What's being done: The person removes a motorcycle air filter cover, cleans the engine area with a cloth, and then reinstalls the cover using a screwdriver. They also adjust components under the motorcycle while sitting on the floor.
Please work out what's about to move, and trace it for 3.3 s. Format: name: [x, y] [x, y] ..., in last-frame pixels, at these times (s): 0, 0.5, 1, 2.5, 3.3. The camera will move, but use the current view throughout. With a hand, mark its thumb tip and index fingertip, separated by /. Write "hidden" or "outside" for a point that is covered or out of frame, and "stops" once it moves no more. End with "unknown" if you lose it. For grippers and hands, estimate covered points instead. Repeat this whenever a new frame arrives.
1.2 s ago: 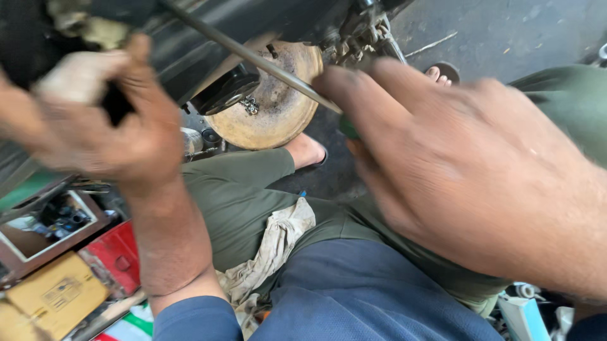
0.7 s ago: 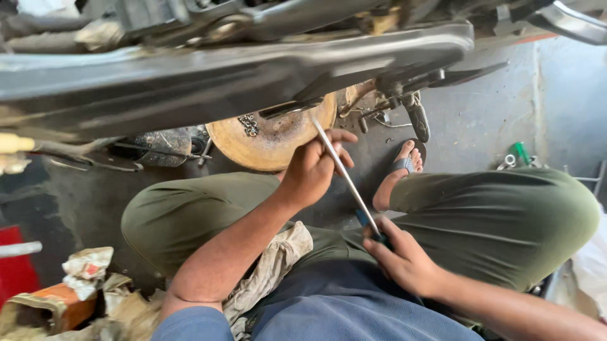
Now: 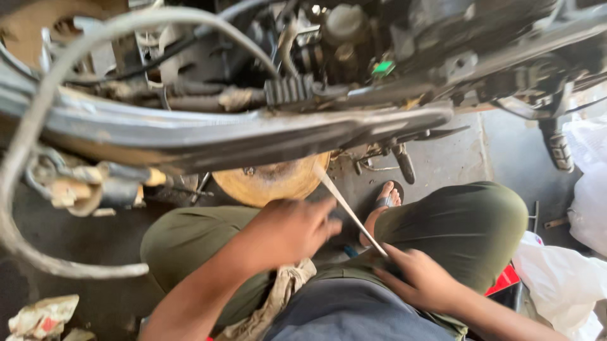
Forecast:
long screwdriver with green handle: [361, 227] [559, 177] [449, 118] [451, 132] [433, 47]
left hand: [335, 229]/[327, 209] [314, 68]/[270, 61] [313, 86]/[254, 69] [315, 97]/[268, 77] [312, 94]/[259, 60]
right hand: [381, 276]/[379, 253] [579, 311]/[599, 268] [495, 259]/[527, 239] [530, 258]/outside [474, 192]/[524, 196]

